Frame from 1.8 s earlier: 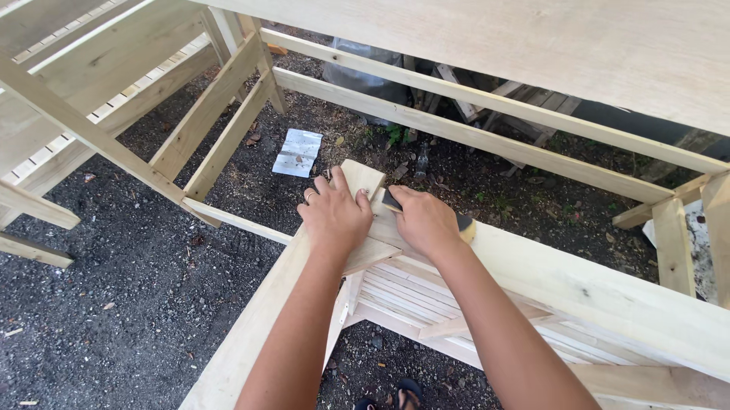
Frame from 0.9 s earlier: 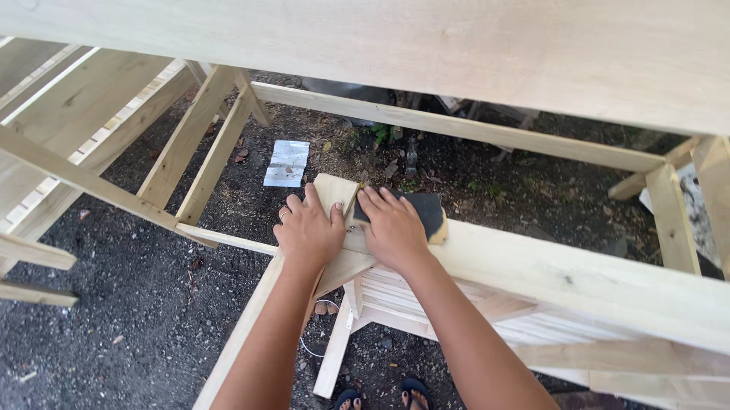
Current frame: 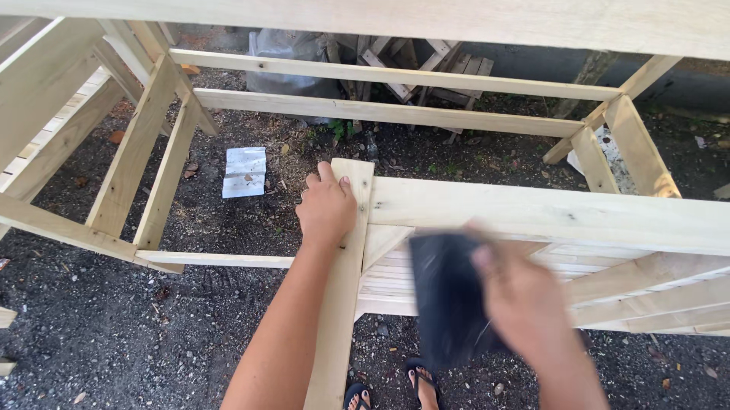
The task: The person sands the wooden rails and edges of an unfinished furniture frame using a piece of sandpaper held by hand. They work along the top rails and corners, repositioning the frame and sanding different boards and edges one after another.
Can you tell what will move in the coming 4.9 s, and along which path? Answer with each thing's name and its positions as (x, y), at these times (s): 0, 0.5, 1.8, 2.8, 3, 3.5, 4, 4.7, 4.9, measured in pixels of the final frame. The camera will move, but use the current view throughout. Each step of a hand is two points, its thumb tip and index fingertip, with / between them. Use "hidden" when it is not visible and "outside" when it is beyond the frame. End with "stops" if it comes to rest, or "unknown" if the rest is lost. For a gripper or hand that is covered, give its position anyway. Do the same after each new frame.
black sandpaper sheet: (459, 296) (419, 230) (413, 249) (418, 195) (411, 227) (414, 217) (518, 217) (437, 215) (631, 246)
left hand: (345, 181)/(325, 173) (348, 179)/(328, 184) (341, 177)/(326, 185) (338, 177)/(325, 185) (338, 178)/(324, 185) (339, 177)/(324, 185) (333, 180)/(318, 187) (316, 178)/(299, 180) (320, 181)/(297, 176)
right hand: (482, 259)/(475, 238) (389, 239)/(382, 206) (381, 265)/(376, 225) (377, 209)/(374, 179) (380, 234)/(373, 199) (380, 233)/(372, 199) (465, 204)/(478, 172) (422, 220)/(416, 201) (583, 218)/(590, 201)

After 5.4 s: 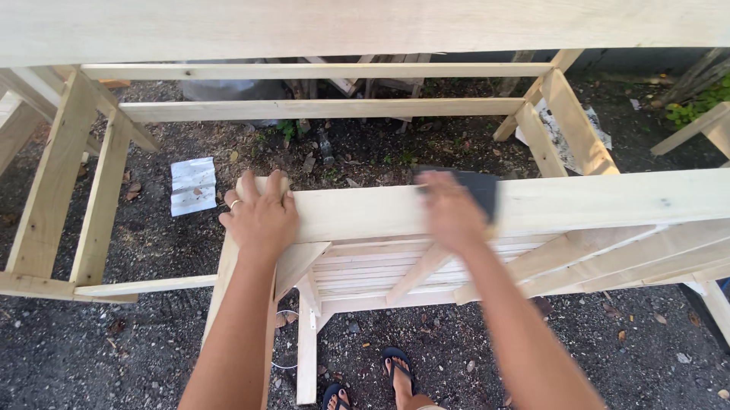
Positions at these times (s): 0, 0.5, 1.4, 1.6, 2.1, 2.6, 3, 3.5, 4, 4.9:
black sandpaper sheet: (462, 197) (419, 198) (436, 203) (436, 199) (409, 203) (367, 201) (340, 198) (372, 198) (365, 202) (549, 221)
left hand: (287, 198)/(279, 175) (294, 196)/(284, 178) (294, 196)/(285, 179) (293, 195)/(285, 180) (297, 194)/(288, 180) (294, 191)/(285, 177) (278, 189)/(278, 175) (274, 192)/(277, 175) (274, 197)/(279, 176) (284, 183)/(279, 176)
right hand: (429, 193)/(423, 169) (377, 199)/(379, 185) (398, 203)/(395, 179) (396, 198)/(398, 185) (367, 201)/(366, 172) (328, 213)/(326, 190) (311, 219)/(300, 188) (346, 213)/(339, 182) (333, 207)/(330, 182) (498, 205)/(512, 177)

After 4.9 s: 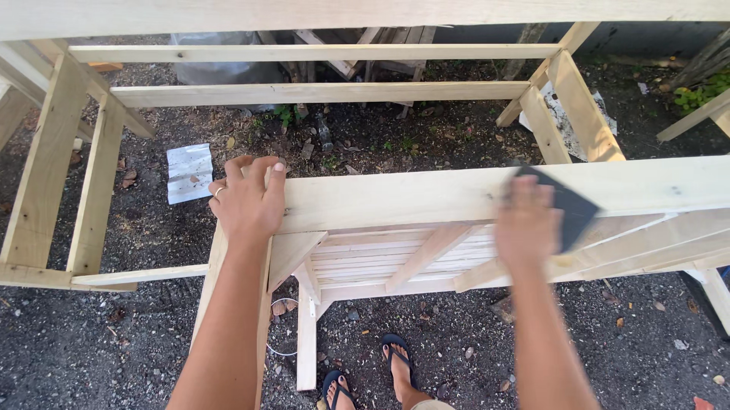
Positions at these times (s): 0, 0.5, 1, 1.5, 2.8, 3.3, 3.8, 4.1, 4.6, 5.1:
black sandpaper sheet: (553, 210) (599, 216) (554, 209) (468, 191) (449, 227) (581, 188) (330, 200) (192, 223) (257, 274) (246, 166)
left hand: (280, 171)/(275, 164) (276, 170)/(269, 164) (274, 178)/(261, 161) (364, 189)/(356, 176) (370, 192)/(361, 174) (438, 217)/(423, 170) (266, 194)/(262, 165) (178, 203)/(173, 183) (289, 285)/(269, 244) (286, 163)/(269, 137)
right hand: (501, 193)/(516, 164) (546, 202)/(562, 173) (518, 203)/(521, 169) (431, 205)/(434, 178) (410, 230)/(405, 198) (565, 196)/(575, 177) (282, 196)/(275, 179) (216, 167)/(196, 178) (320, 161)/(320, 155) (316, 171)/(327, 183)

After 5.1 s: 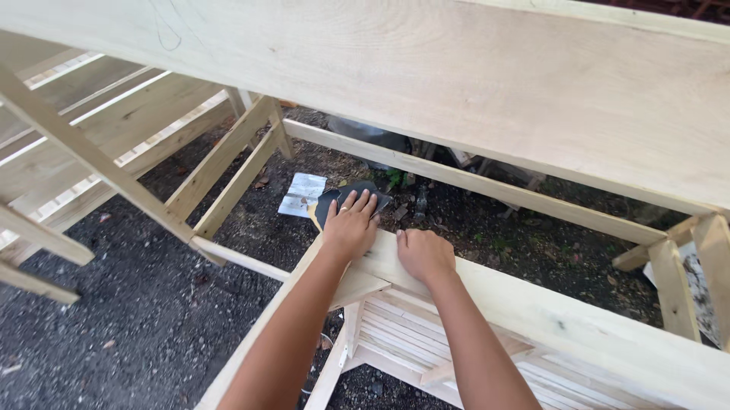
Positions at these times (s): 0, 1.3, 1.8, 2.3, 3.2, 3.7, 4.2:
black sandpaper sheet: (348, 205) (268, 334) (294, 373) (415, 355) (341, 311) (338, 328) (319, 407)
left hand: (379, 215)/(375, 190) (307, 358)/(303, 313) outside/(328, 368) (398, 338)/(415, 337) (306, 291)/(309, 269) (299, 280)/(304, 261) (301, 274)/(306, 256)
right hand: (400, 232)/(406, 246) (430, 219)/(431, 222) (373, 354)/(362, 352) (448, 370)/(437, 329) (338, 321)/(366, 298) (341, 323)/(328, 317) outside/(313, 391)

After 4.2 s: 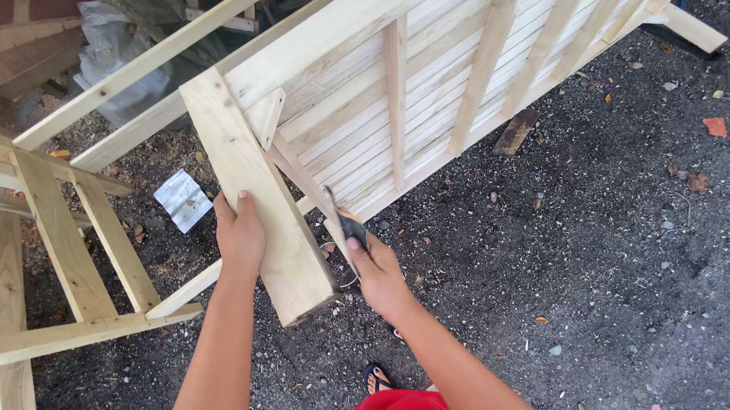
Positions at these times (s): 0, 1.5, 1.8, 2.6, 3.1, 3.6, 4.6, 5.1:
black sandpaper sheet: (351, 230) (371, 270) (351, 226) (259, 265) (293, 175) (234, 85) (431, 290) (438, 313)
left hand: (242, 196)/(231, 189) (281, 219)/(269, 204) (278, 229)/(300, 220) (281, 277)/(255, 253) (303, 185)/(288, 164) (232, 77)/(228, 66) (445, 355)/(476, 330) (410, 261)/(438, 254)
right hand: (349, 251)/(339, 232) (385, 250)/(376, 247) (322, 268)/(313, 228) (364, 131)/(353, 125) (338, 174)/(347, 145) (352, 213)/(359, 172) (559, 259)/(550, 238) (429, 365)/(480, 289)

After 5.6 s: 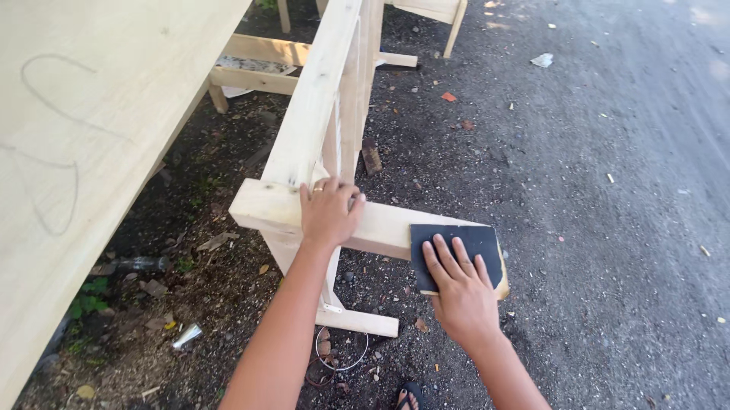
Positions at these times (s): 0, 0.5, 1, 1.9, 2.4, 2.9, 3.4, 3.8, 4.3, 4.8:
black sandpaper sheet: (457, 259) (444, 262) (451, 237) (510, 212) (473, 227) (477, 237) (469, 263) (452, 256) (453, 266) (433, 235)
left hand: (361, 201)/(357, 196) (377, 205)/(374, 212) (372, 208)/(371, 211) (395, 210)/(389, 203) (426, 219)/(420, 224) (423, 220)/(417, 225) (378, 207)/(374, 211) (383, 207)/(379, 215) (387, 206)/(383, 211) (385, 200)/(381, 210)
right hand: (433, 286)/(427, 241) (416, 281)/(411, 239) (420, 251)/(423, 218) (523, 194)/(508, 200) (455, 250)/(462, 224) (448, 254)/(460, 223) (433, 274)/(443, 234) (418, 273)/(425, 233) (420, 273)/(422, 237) (401, 257)/(405, 224)

